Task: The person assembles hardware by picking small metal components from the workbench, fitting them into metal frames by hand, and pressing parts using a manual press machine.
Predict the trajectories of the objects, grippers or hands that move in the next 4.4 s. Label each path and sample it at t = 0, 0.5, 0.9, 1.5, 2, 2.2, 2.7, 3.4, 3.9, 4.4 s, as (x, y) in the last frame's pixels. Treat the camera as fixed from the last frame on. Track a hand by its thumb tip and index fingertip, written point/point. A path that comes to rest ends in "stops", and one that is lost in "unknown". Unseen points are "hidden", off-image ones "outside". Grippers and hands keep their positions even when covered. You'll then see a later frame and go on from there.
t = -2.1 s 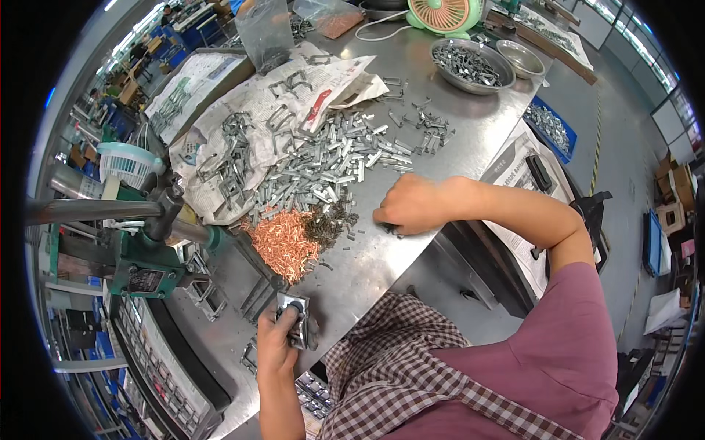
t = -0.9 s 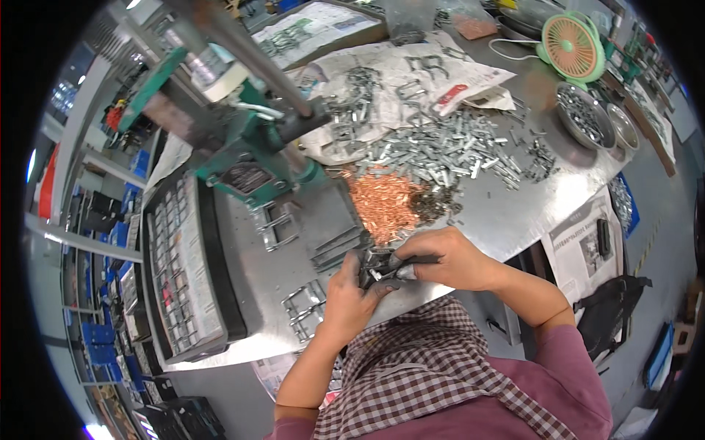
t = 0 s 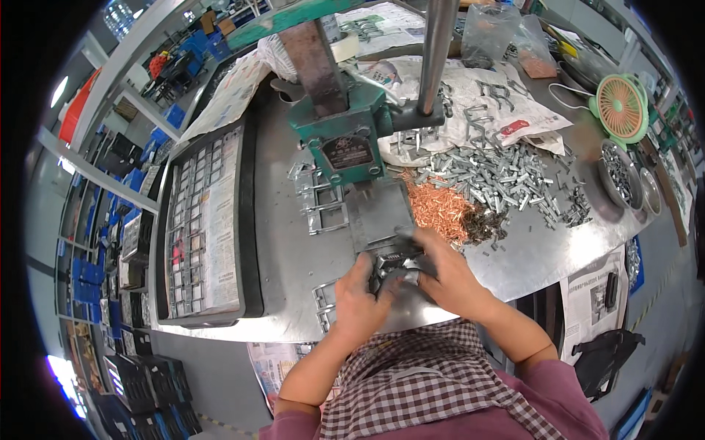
metal buckle frame: (393, 267) (330, 264) stops
metal buckle frame: (328, 218) (323, 245) (308, 220) (443, 276) (442, 281) (451, 278) (454, 259) (447, 262) (441, 269) (455, 269)
left hand: (395, 273)/(377, 268) (327, 248)/(322, 238) (305, 236)/(301, 220) (432, 285)/(441, 268) (438, 287)/(447, 260) (446, 279)/(455, 256) (439, 263)/(447, 248) (442, 274)/(449, 245) (437, 284)/(444, 251) (444, 270)/(448, 248)
right hand: (416, 271)/(408, 237) (470, 253)/(462, 227) (534, 233)/(534, 221) (523, 240)/(525, 225) (455, 287)/(448, 267) (457, 284)/(453, 261) (505, 215)/(501, 197) (456, 275)/(455, 261) (451, 282)/(451, 266) (530, 252)/(534, 227)

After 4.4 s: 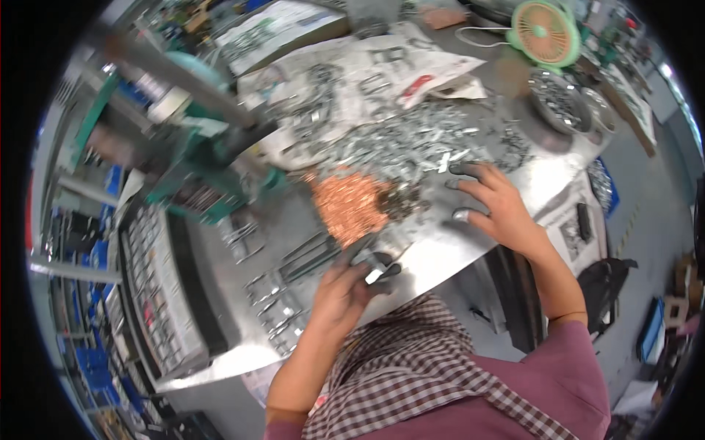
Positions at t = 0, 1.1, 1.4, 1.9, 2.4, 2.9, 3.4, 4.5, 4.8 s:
metal buckle frame: (382, 258) (388, 269) (391, 260) (365, 239) (366, 263) (366, 273) (355, 270) (360, 292) (299, 278)
left hand: (367, 265)/(370, 238) (390, 281)/(391, 246) (387, 276)/(390, 251) (361, 250)/(364, 224) (370, 256)/(374, 234) (374, 268)/(377, 245) (357, 280)/(339, 242) (363, 300)/(364, 267) (310, 268)/(316, 265)
right hand: (466, 218)/(461, 190) (411, 285)/(386, 264) (412, 114)/(401, 93) (440, 99)/(422, 85) (375, 256)/(353, 249) (380, 297)/(351, 269) (388, 286)/(356, 254) (375, 301)/(327, 277) (382, 202)/(363, 182)

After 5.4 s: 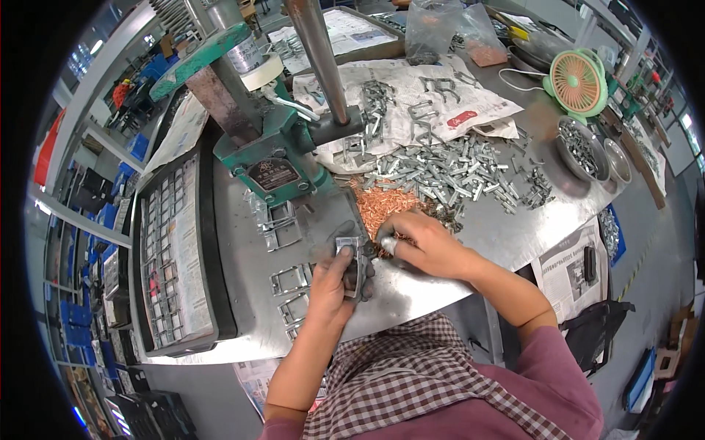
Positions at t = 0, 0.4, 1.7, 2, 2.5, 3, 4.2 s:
metal buckle frame: (349, 264) (353, 260) (331, 226) (332, 228) (328, 230) (331, 227) (324, 211)
steel press lever with red knob: (319, 57) (319, 57) (319, 57) (319, 57) (319, 57) (319, 57) (422, 84)
left hand: (348, 247)/(347, 225) (353, 244)/(352, 220) (343, 234)/(322, 225) (345, 232)/(326, 223) (338, 231)/(323, 223) (343, 234)/(326, 221) (334, 217)/(316, 206)
right hand: (393, 245)/(386, 234) (384, 266)/(380, 247) (396, 214)/(380, 201) (348, 217)/(342, 207) (348, 228)/(339, 219) (348, 221)/(340, 207) unknown

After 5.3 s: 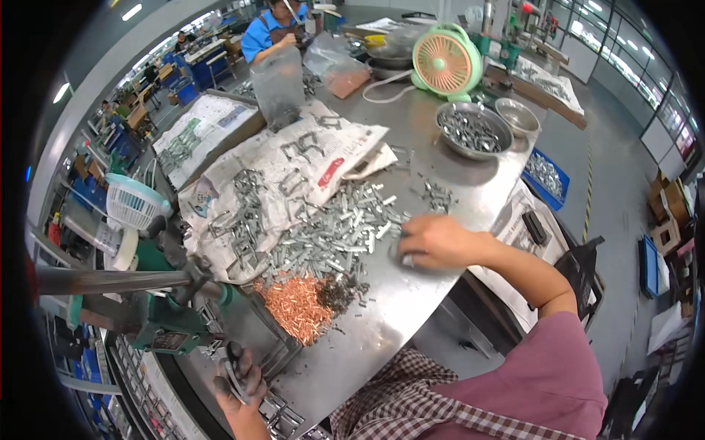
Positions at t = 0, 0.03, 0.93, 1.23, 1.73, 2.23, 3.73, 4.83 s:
metal buckle frame: (235, 374) (233, 373) (290, 357) (286, 361) (277, 365) (269, 371) hidden hidden
left hand: (214, 370)/(236, 344) (213, 373)/(237, 347) (306, 363)/(278, 351) (305, 368)/(273, 357) (294, 372)/(270, 364) (273, 375)/(258, 372) outside (202, 315)/(190, 302)
right hand: (417, 256)/(413, 250) (417, 281)/(410, 273) (324, 353)/(304, 351) (316, 358)/(296, 357) (308, 361)/(290, 362) (287, 372)/(257, 358) (331, 317)/(314, 311) (327, 345)/(313, 341)

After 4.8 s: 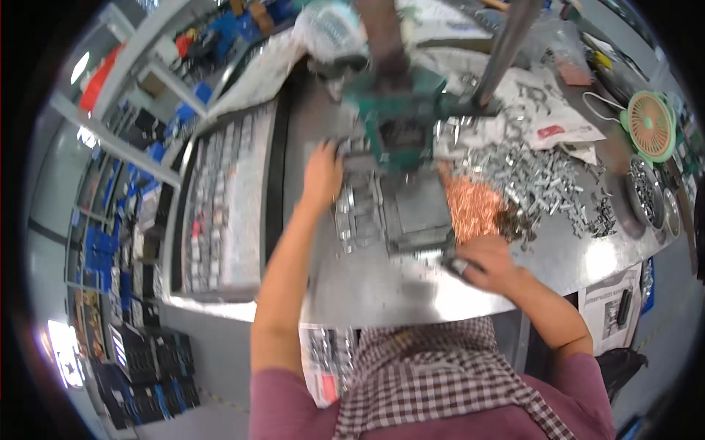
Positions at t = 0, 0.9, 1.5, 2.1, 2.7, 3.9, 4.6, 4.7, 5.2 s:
metal buckle frame: (352, 151) (370, 237) (408, 274) (456, 291) (476, 282) (490, 246) (503, 272) (502, 275) (498, 282)
left hand: (342, 158)/(337, 140) (365, 248)/(361, 229) (399, 277)/(404, 256) (448, 283)/(456, 276) (485, 244)/(485, 254) (470, 239)/(483, 238) (489, 261)/(499, 259) (487, 256)/(500, 260) (493, 271)/(500, 260)
right hand: (461, 266)/(457, 254) (465, 186)/(461, 168) (498, 190)/(500, 167) (504, 268)/(504, 256) (501, 244)/(497, 233) (562, 219)/(564, 212) (556, 257)/(556, 233) (542, 271)/(543, 241) (514, 295)/(509, 269)

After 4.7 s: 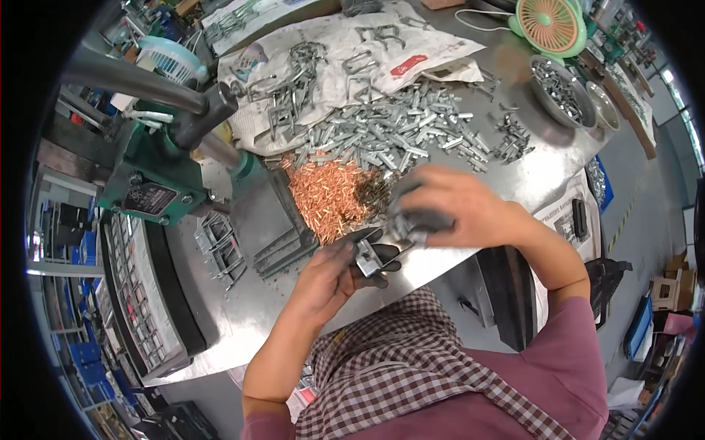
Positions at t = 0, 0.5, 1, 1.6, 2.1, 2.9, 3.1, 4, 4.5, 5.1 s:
metal buckle frame: (380, 252) (372, 264) (345, 254) (345, 271) (316, 261) (326, 290) (351, 304) (295, 270) (293, 277) (281, 275)
left hand: (351, 241)/(375, 235) (360, 255)/(372, 236) (340, 265)/(346, 244) (354, 260)/(357, 240) (322, 263)/(300, 221) (312, 297)/(303, 247) (320, 303)/(332, 265) (284, 253)/(291, 227) (277, 262)/(281, 229) (270, 262)/(271, 233)
right hand: (422, 232)/(403, 202) (398, 271)/(373, 249) (367, 86)/(352, 83) (362, 284)/(321, 260) (345, 281)/(306, 250) (345, 279)/(313, 261) (369, 325)/(316, 290) (338, 213)/(337, 195) (315, 267)/(309, 249) (342, 232)/(339, 216)

